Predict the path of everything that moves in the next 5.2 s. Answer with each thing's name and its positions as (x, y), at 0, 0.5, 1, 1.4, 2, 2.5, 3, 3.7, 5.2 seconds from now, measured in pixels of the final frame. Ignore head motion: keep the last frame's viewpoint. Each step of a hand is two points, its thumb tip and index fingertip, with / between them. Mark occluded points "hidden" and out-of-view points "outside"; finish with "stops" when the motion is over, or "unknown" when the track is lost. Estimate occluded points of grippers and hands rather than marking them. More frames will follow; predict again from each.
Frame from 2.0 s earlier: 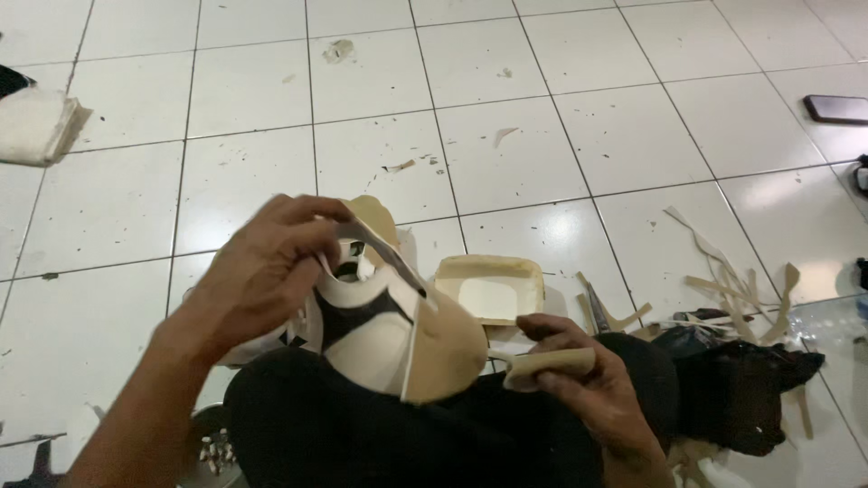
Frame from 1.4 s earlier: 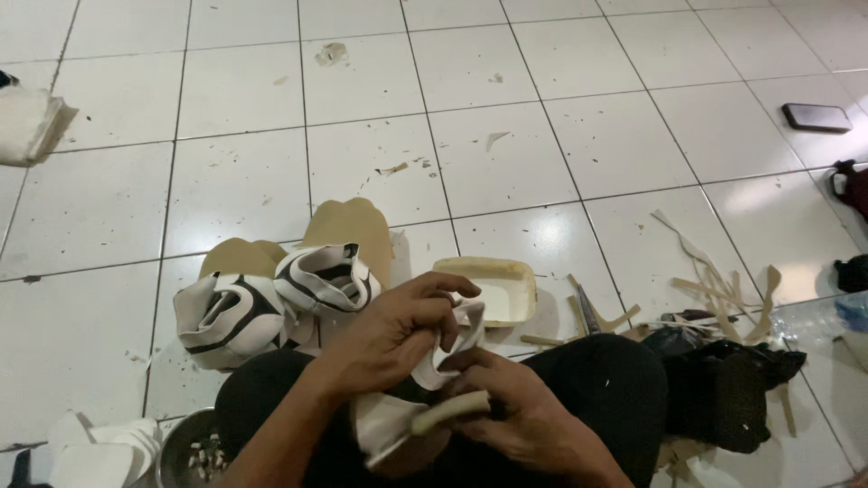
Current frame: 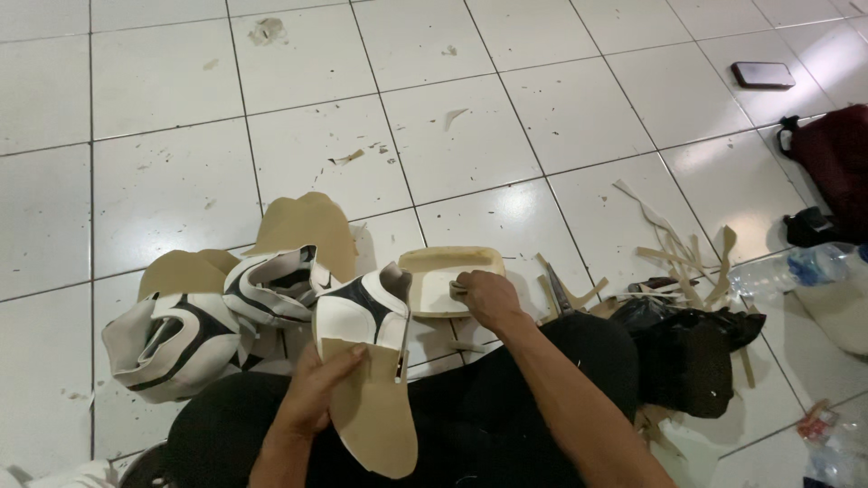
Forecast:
white, black and tan shoe upper: (366, 359) (382, 353) (381, 355) (381, 353) (383, 359) (377, 351) (380, 352) (379, 364) (381, 374)
folded tan sponge applicator: (460, 289) (474, 271) (440, 298) (425, 340) (444, 303) (463, 286) (465, 277) (410, 323) (413, 350)
left hand: (363, 357)/(366, 345) (384, 354)/(377, 338) (385, 354)/(387, 338) (385, 352)/(387, 338) (381, 357)/(373, 331) (380, 364)/(372, 332) (378, 365)/(375, 332) (385, 372)/(384, 339) (383, 388)/(390, 352)
right hand: (454, 302)/(465, 303) (473, 282)/(477, 274) (437, 319)/(441, 299) (422, 359)/(416, 337) (434, 319)/(434, 306) (466, 294)/(468, 296) (457, 295)/(459, 277) (404, 344)/(401, 321) (419, 371)/(404, 353)

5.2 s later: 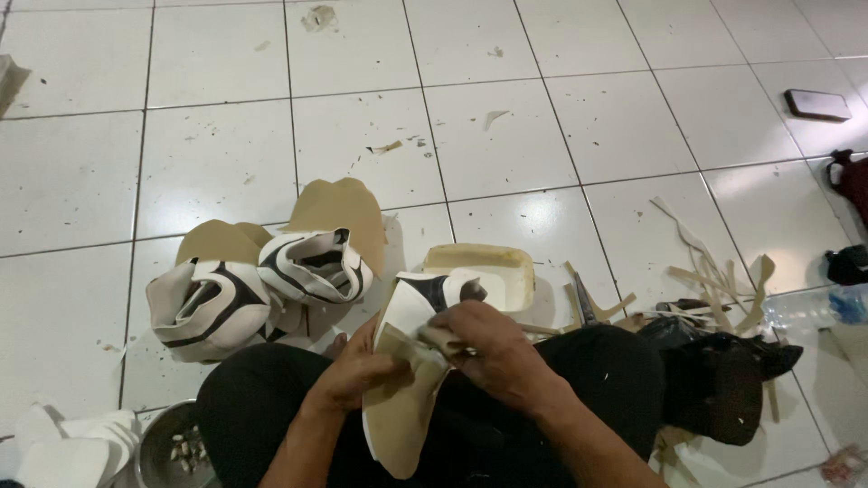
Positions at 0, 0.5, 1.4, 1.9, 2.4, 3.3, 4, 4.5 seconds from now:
white, black and tan shoe upper: (407, 359) (389, 331) (409, 341) (414, 348) (414, 348) (418, 299) stops
folded tan sponge applicator: (442, 339) (493, 281) (475, 307) (461, 292) (450, 332) (492, 280) (463, 319) (441, 342)
left hand: (408, 373)/(417, 339) (375, 340)/(387, 307) (394, 332)/(398, 313) (426, 330)/(421, 306) (411, 322)/(419, 311) (419, 293)/(423, 286) (426, 288)/(429, 283) (408, 280)/(430, 291)
right hand: (447, 360)/(434, 340) (487, 297)/(496, 290) (461, 320)/(461, 294) (460, 307)/(452, 285) (452, 347)/(440, 320) (488, 294)/(492, 287) (458, 331)/(453, 313) (454, 357)/(441, 338)

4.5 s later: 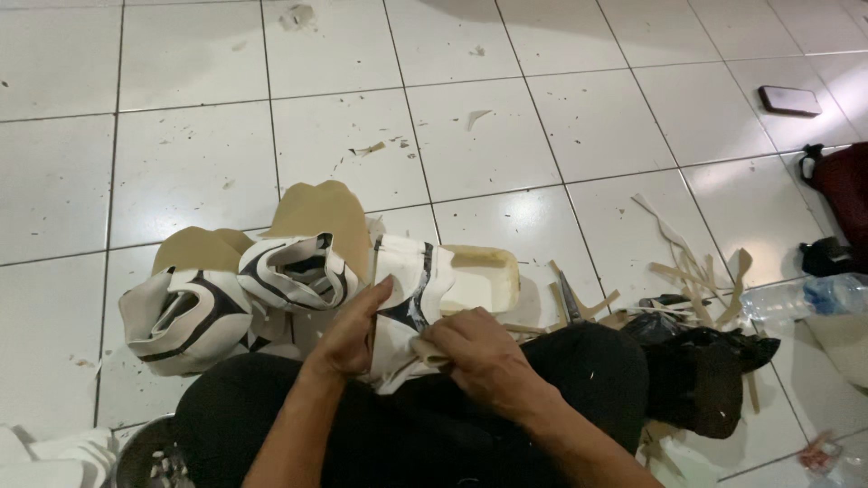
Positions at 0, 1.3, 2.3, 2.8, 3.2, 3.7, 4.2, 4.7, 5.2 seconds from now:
white, black and tan shoe upper: (408, 305) (421, 310) (417, 318) (415, 316) (386, 292) (407, 301) (405, 297) (407, 306) (403, 307)
folded tan sponge applicator: (427, 348) (491, 279) (444, 334) (471, 270) (468, 285) (486, 278) (458, 321) (440, 303) (481, 264)
left hand: (393, 286)/(416, 296) (412, 286)/(421, 298) (418, 299)/(429, 316) (432, 308)/(418, 306) (384, 274)/(396, 291) (418, 283)/(419, 301) (417, 292)/(421, 293) (419, 290)/(427, 306) (410, 306)/(415, 309)
right hand: (441, 363)/(426, 344) (487, 291)/(493, 278) (448, 352)/(436, 335) (458, 288)/(464, 270) (472, 298)/(471, 292) (483, 291)/(481, 276) (450, 336)/(443, 318) (450, 320)/(437, 301) (472, 280)/(475, 264)

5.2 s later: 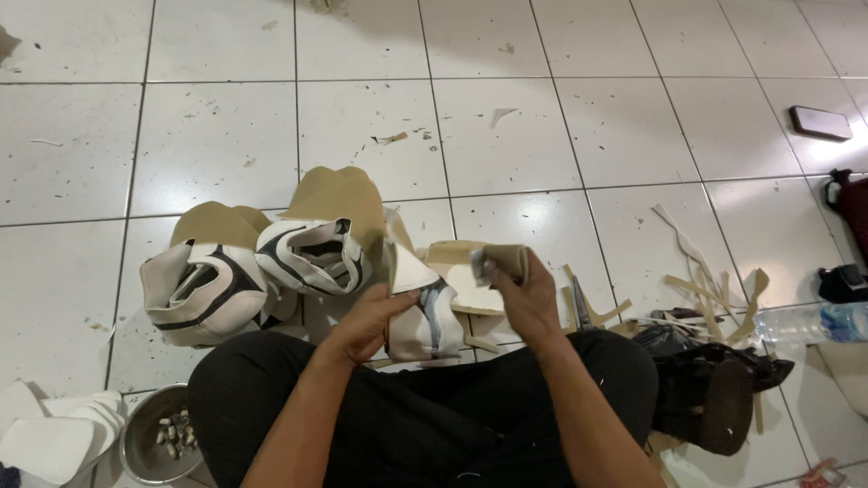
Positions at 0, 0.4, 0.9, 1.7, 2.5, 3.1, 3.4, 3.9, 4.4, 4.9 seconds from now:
white, black and tan shoe upper: (418, 298) (414, 311) (405, 265) (413, 270) (415, 280) (421, 282) (418, 280) (413, 277) (405, 268) (404, 269)
folded tan sponge applicator: (500, 262) (478, 280) (492, 272) (468, 305) (474, 294) (484, 292) (485, 295) (477, 327) (479, 327) (486, 284)
left hand: (425, 297)/(430, 301) (412, 285)/(419, 299) (414, 296)/(418, 291) (417, 313)/(413, 304) (413, 324)/(412, 298) (413, 331)/(412, 304) (417, 327)/(417, 299) (414, 322)/(412, 296) (409, 312)/(401, 283) (394, 283)/(398, 277)
right hand: (490, 277)/(494, 261) (485, 299)/(480, 286) (482, 292)/(487, 277) (467, 322)/(457, 297) (468, 306)/(460, 282) (475, 305)/(470, 279) (473, 309)/(470, 283) (476, 341)/(459, 318) (466, 338)/(460, 335) (499, 300)/(493, 295)

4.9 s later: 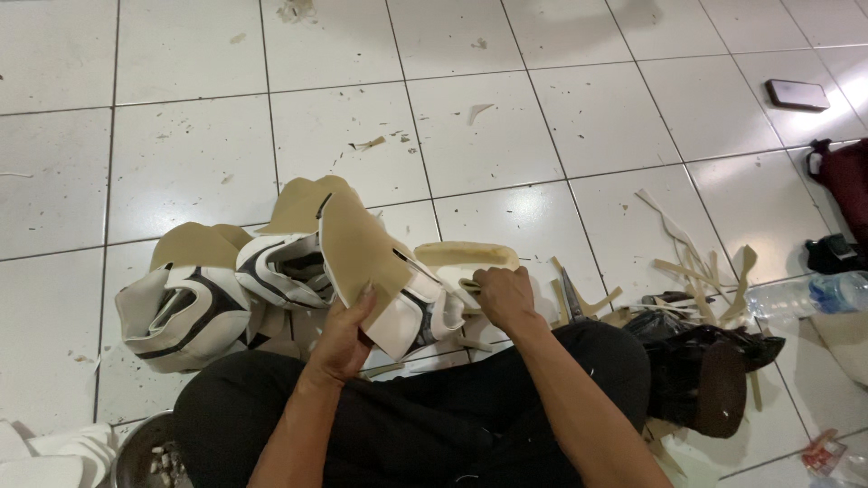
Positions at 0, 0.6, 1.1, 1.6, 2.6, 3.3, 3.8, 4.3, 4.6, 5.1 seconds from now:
white, black and tan shoe upper: (384, 278) (381, 278) (377, 277) (378, 279) (381, 281) (380, 282) (394, 283) (402, 293) (407, 301) (405, 300)
folded tan sponge applicator: (472, 285) (465, 281) (421, 315) (437, 291) (435, 337) (434, 356) (476, 287) (467, 337) (429, 318) (420, 327)
left hand: (374, 293)/(379, 286) (376, 295)/(387, 287) (381, 297)/(391, 292) (381, 295)/(395, 290) (365, 286)/(381, 271) (353, 276)/(385, 279) (380, 315)/(390, 291) (391, 305)/(405, 302) (391, 318)/(394, 315) (393, 315)/(412, 315)
right hand: (486, 300)/(480, 295) (447, 294)/(444, 278) (413, 331)/(407, 305) (431, 304)/(425, 283) (454, 352)/(422, 333) (440, 367)/(415, 345) (490, 301)/(483, 295) (461, 354)/(448, 336) (427, 340)/(420, 307) (419, 343)/(410, 335)

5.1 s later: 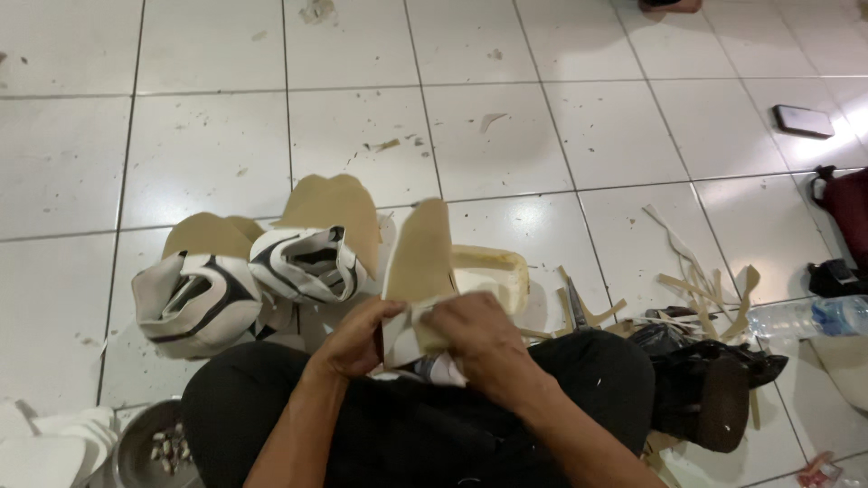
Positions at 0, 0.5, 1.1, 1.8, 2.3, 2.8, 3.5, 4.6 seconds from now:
white, black and tan shoe upper: (418, 298) (418, 298) (405, 278) (409, 276) (426, 302) (452, 329) (476, 392) (451, 368)
folded tan sponge applicator: (434, 325) (464, 309) (445, 381) (496, 318) (523, 320) (530, 290) (522, 350) (538, 294)
left hand: (406, 313)/(424, 314) (403, 308)/(418, 306) (384, 296)/(402, 292) (382, 298)/(405, 301) (383, 315)/(412, 297) (460, 375)/(473, 360) (478, 331)/(477, 294) (389, 277)/(423, 296)
right hand: (432, 341)/(425, 332) (466, 322)/(455, 301) (470, 393)/(435, 376) (472, 340)/(476, 296) (496, 348)/(500, 328) (503, 323)/(496, 312) (504, 354)/(502, 342) (529, 306)/(518, 303)

